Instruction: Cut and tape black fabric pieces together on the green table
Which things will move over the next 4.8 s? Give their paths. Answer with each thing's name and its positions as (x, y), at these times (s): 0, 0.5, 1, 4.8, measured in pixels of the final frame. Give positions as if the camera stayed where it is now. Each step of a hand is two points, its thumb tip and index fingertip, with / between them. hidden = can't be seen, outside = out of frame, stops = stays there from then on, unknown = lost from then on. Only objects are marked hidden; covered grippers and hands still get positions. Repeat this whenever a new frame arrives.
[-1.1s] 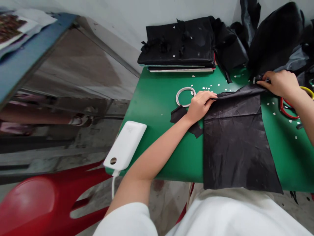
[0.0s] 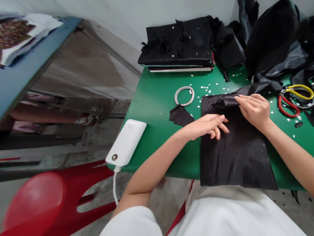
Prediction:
long shiny black fabric strip: (245, 94) (243, 95) (245, 93) (235, 90)
left hand: (228, 115)/(227, 124) (221, 112)/(225, 115) (220, 116)/(223, 119) (223, 116)/(220, 113)
right hand: (239, 101)/(232, 102) (234, 109)/(226, 109) (233, 111)/(222, 111) unknown

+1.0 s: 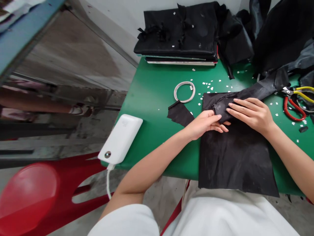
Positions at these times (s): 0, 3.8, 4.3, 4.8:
long shiny black fabric strip: (251, 94) (243, 90) stops
scissors with red and yellow handles: (294, 99) hidden (244, 137) (244, 137)
left hand: (222, 116)/(226, 120) (228, 118)/(224, 114) (227, 120)/(224, 117) (227, 120)/(222, 115)

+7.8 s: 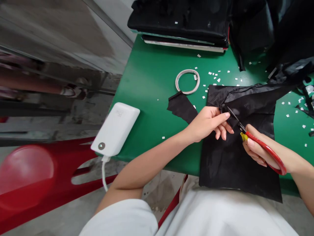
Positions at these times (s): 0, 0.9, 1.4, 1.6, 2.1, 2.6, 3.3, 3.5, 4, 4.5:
scissors with red and yellow handles: (251, 139) (251, 139) (249, 137) (248, 137) (249, 138) (251, 138) (251, 139) (253, 138) (256, 134) (255, 134)
left hand: (233, 114)/(227, 128) (231, 117)/(230, 128) (232, 117)/(227, 127) (230, 116)/(227, 126) (232, 112)/(227, 120) (243, 119)/(230, 131) (239, 120)/(229, 127) (236, 115)/(224, 123) (214, 103)/(211, 97) (232, 123)/(228, 112)
right hand: (244, 140)/(252, 146) (237, 144)/(253, 148) (235, 143)/(251, 146) (234, 145)/(252, 146) (238, 144)/(254, 145) (242, 143)/(253, 147) (236, 143)/(244, 146) (243, 137)/(247, 146) (250, 132)/(255, 143) (252, 134)/(253, 143)

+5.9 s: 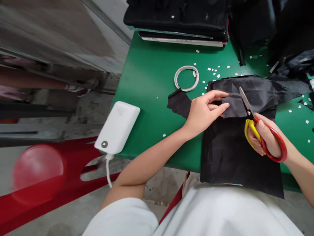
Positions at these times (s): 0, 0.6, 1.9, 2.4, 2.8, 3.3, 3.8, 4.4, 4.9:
scissors with red and yellow handles: (255, 125) (248, 136) (261, 131) (264, 134) (257, 136) (250, 138) (248, 137) (244, 135) (243, 136)
left hand: (228, 103)/(228, 97) (224, 94)/(210, 91) (229, 104)/(226, 103) (227, 101)/(218, 107) (232, 103)/(223, 105) (238, 107)/(224, 109) (237, 110)/(229, 120) (238, 113)/(229, 122) (239, 112)/(228, 122)
right hand: (254, 122)/(254, 135) (233, 146)/(246, 147) (247, 139)/(259, 142) (261, 145)/(243, 136) unknown

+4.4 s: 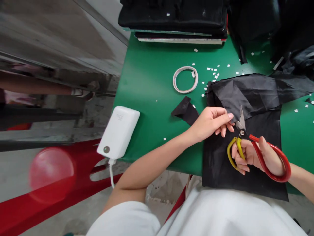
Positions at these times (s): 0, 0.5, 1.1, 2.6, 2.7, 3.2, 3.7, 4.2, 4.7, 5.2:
left hand: (240, 116)/(230, 126) (241, 116)/(230, 126) (241, 117)/(230, 126) (238, 116)/(229, 125) (237, 116)/(229, 125) (235, 111)/(227, 121) (239, 110)/(223, 124) (243, 115)/(223, 131) (243, 121)/(231, 135) (246, 124)/(227, 136)
right hand: (261, 135)/(234, 164) (261, 137)/(235, 165) (259, 140)/(231, 160) (243, 143)/(238, 165) (242, 144)/(241, 167) (239, 150)/(244, 167) unknown

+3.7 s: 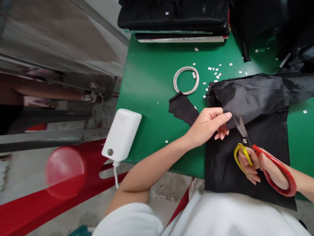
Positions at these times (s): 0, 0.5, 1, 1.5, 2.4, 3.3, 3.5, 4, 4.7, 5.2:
left hand: (243, 114)/(226, 127) (247, 120)/(226, 135) (247, 125)/(234, 140) (251, 129)/(230, 141) (242, 129)/(228, 141) (241, 116)/(220, 125) (242, 115)/(218, 127) (248, 124)/(224, 136) (248, 127)/(229, 140) (249, 128)/(230, 139)

